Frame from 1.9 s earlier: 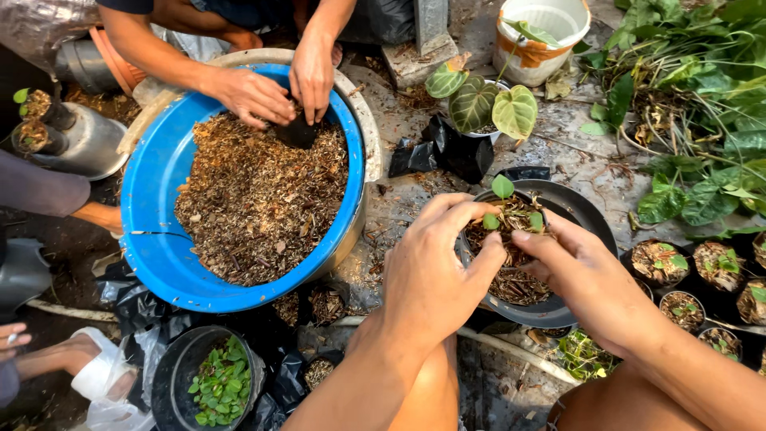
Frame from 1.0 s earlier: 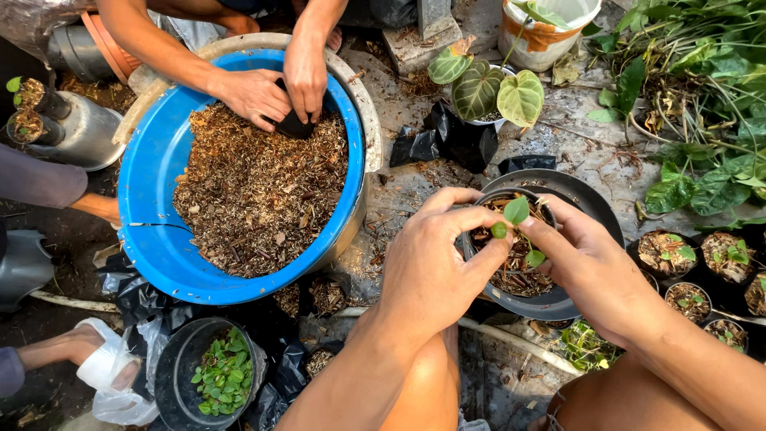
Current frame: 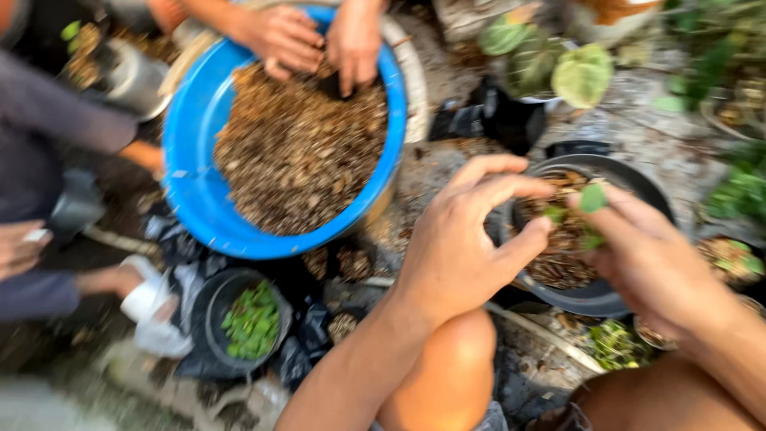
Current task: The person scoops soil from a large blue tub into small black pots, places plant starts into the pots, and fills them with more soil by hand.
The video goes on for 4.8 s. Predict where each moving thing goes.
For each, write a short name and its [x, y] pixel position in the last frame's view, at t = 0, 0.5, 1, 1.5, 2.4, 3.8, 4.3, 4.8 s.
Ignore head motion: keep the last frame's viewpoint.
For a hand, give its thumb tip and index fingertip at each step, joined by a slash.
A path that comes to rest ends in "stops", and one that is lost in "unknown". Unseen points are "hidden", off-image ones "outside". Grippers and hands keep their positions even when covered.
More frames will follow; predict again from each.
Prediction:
small black pot with seedling: [560, 215] [594, 198] [591, 203] [569, 219] [586, 219] [639, 227] [628, 225] [629, 216]
left hand: [527, 224]/[526, 195] [353, 185]/[350, 158] [329, 191]/[328, 173] [502, 193]/[513, 164] [556, 213]/[593, 193] [661, 203]/[675, 189] [670, 193]/[681, 179] [638, 241]/[646, 215]
right hand: [595, 202]/[574, 195] [610, 191]/[588, 193] [612, 201]/[591, 195] [590, 210]/[566, 194] [595, 218]/[570, 202] [665, 212]/[633, 197] [663, 209]/[649, 192] [662, 206]/[630, 188]

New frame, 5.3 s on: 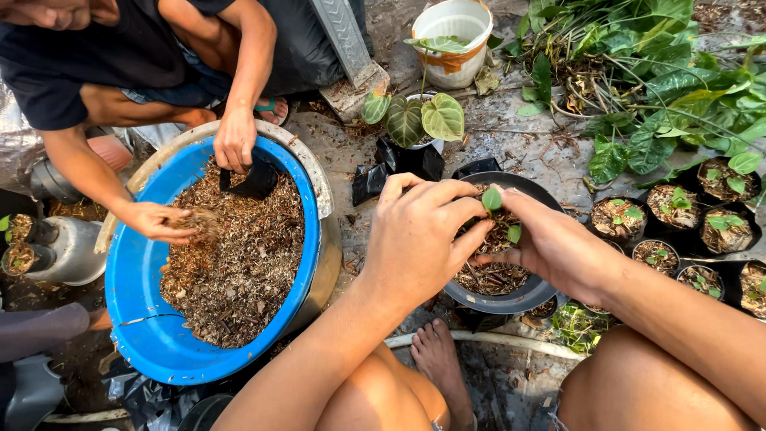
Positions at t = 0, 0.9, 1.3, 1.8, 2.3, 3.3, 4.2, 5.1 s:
small black pot with seedling: [492, 223] [485, 229] [474, 230] [483, 210] [483, 204] [476, 193] [469, 212] [472, 212]
left hand: [488, 226]/[484, 211] [474, 231]/[486, 206] [477, 236]/[471, 207] [483, 238]/[466, 194] [482, 244]/[461, 187] [482, 216]/[468, 199] [464, 223]/[461, 208] [462, 222]/[461, 207]
right hand: [502, 196]/[470, 196] [494, 209]/[467, 202] [491, 217]/[466, 205] [499, 198]/[474, 191] [502, 190]/[480, 183] [498, 189]/[495, 187] [486, 197]/[482, 203] [489, 190]/[485, 199]

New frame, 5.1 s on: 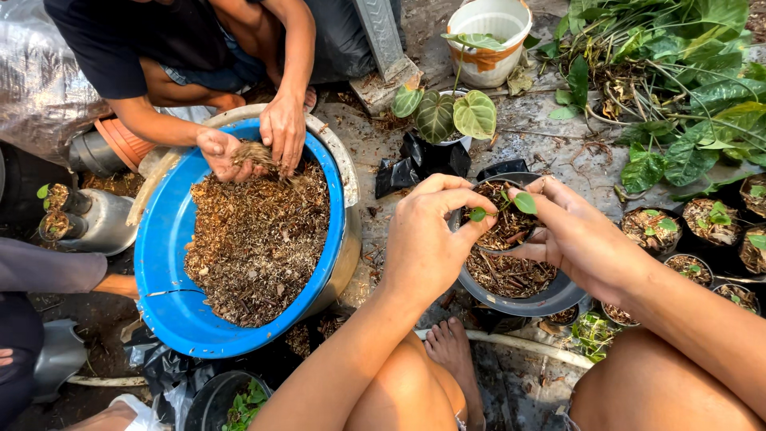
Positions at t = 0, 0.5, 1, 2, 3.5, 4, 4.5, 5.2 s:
left hand: [492, 222]/[492, 207] [486, 217]/[485, 200] [484, 218]/[487, 202] [509, 218]/[491, 198] [494, 227]/[490, 205] [495, 223]/[483, 202] [491, 220]/[487, 204] [491, 226]/[496, 207]
right hand: [520, 193]/[515, 202] [524, 201]/[520, 196] [513, 216]/[514, 195] [521, 208]/[514, 194] [520, 210]/[508, 197] [516, 209]/[502, 197] [515, 220]/[496, 195] [513, 223]/[495, 200]

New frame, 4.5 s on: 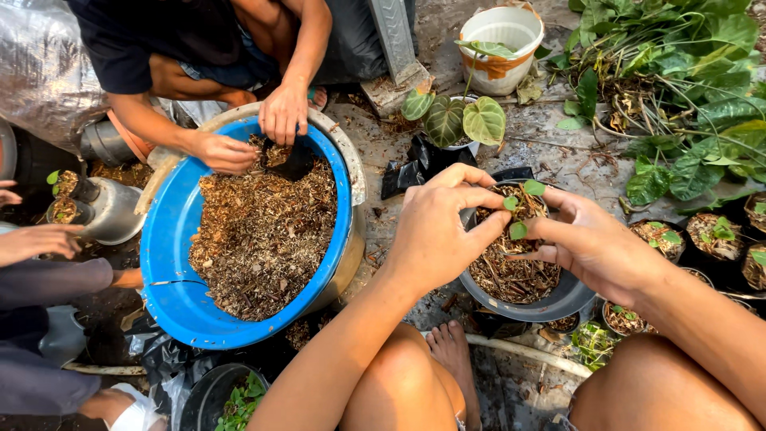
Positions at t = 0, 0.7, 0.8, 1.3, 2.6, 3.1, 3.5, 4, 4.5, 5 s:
small black pot with seedling: [511, 217] [510, 218] [510, 218] [505, 220] [542, 210] [554, 201] [524, 203] [506, 208] [512, 209] [505, 204]
left hand: [503, 220]/[500, 204] [503, 226]/[509, 207] [499, 227]/[512, 203] [488, 234]/[505, 205] [305, 270]/[307, 255] [311, 263]/[316, 239] [313, 260]/[310, 241] [331, 222]/[331, 206] [485, 228]/[498, 189] [489, 229]/[483, 205]
right hand: [525, 222]/[506, 197] [524, 225]/[506, 202] [523, 225]/[503, 201] [522, 227]/[502, 202] [530, 233]/[518, 213] [569, 216]/[558, 205] [545, 205]/[536, 196] [528, 209]/[515, 193] [525, 207]/[510, 196] [524, 204]/[515, 194]

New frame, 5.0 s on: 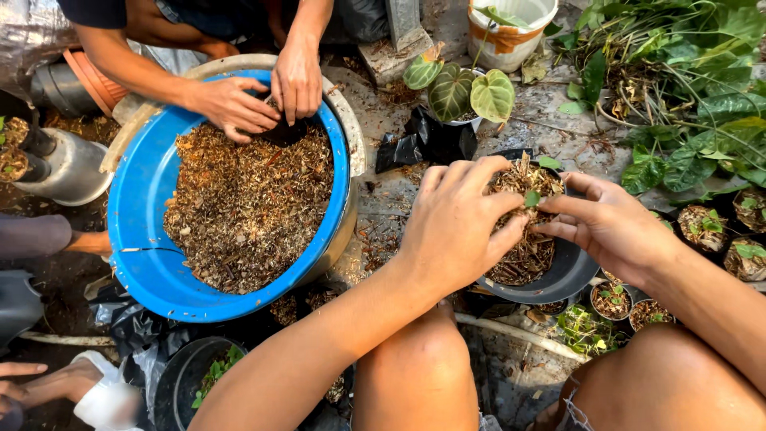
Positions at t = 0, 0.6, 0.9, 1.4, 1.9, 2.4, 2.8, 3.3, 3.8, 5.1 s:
left hand: [519, 224]/[514, 197] [513, 210]/[517, 177] [513, 210]/[511, 180] [508, 209]/[507, 194] [514, 213]/[511, 199] [468, 193]/[467, 186] [504, 197]/[503, 174] [484, 179]/[489, 170] [527, 211]/[506, 170] [511, 204]/[524, 181]
right hand: [547, 199]/[536, 188] [546, 205]/[537, 183] [542, 208]/[535, 184] [548, 206]/[534, 189] [538, 221]/[526, 190] [539, 221]/[532, 189] [543, 222]/[527, 193] [542, 222]/[528, 194] [547, 204]/[534, 182] [545, 194]/[527, 184]

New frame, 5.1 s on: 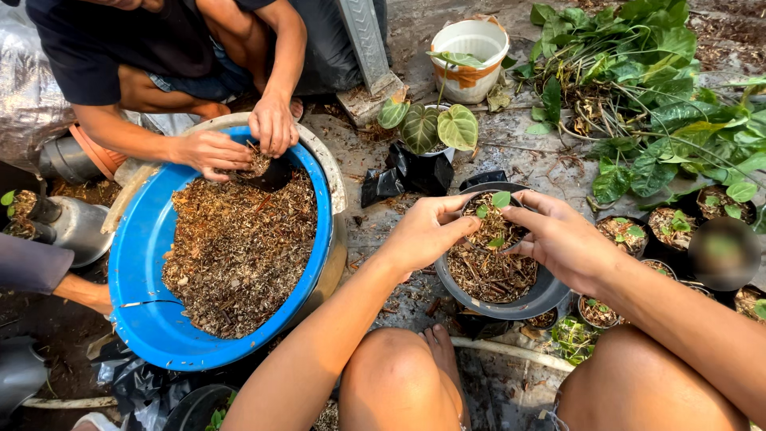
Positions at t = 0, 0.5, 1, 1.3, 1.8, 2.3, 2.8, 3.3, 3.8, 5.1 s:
small black pot with seedling: [492, 221] [490, 211] [492, 198] [580, 204] [759, 354] [753, 308] [765, 327] [765, 327] outside hidden
left hand: [477, 222]/[487, 199] [466, 208]/[476, 194] [480, 194]/[477, 186] [568, 212]/[559, 184] [567, 249]/[566, 208] [550, 247]/[551, 229] [566, 256]/[566, 247] [570, 257]/[569, 250] [595, 241]/[593, 225] [430, 201]/[416, 176]
right hand: [506, 209]/[491, 201] [513, 193]/[497, 202] [530, 197]/[512, 184] [615, 221]/[598, 208] outside outside outside outside outside unknown

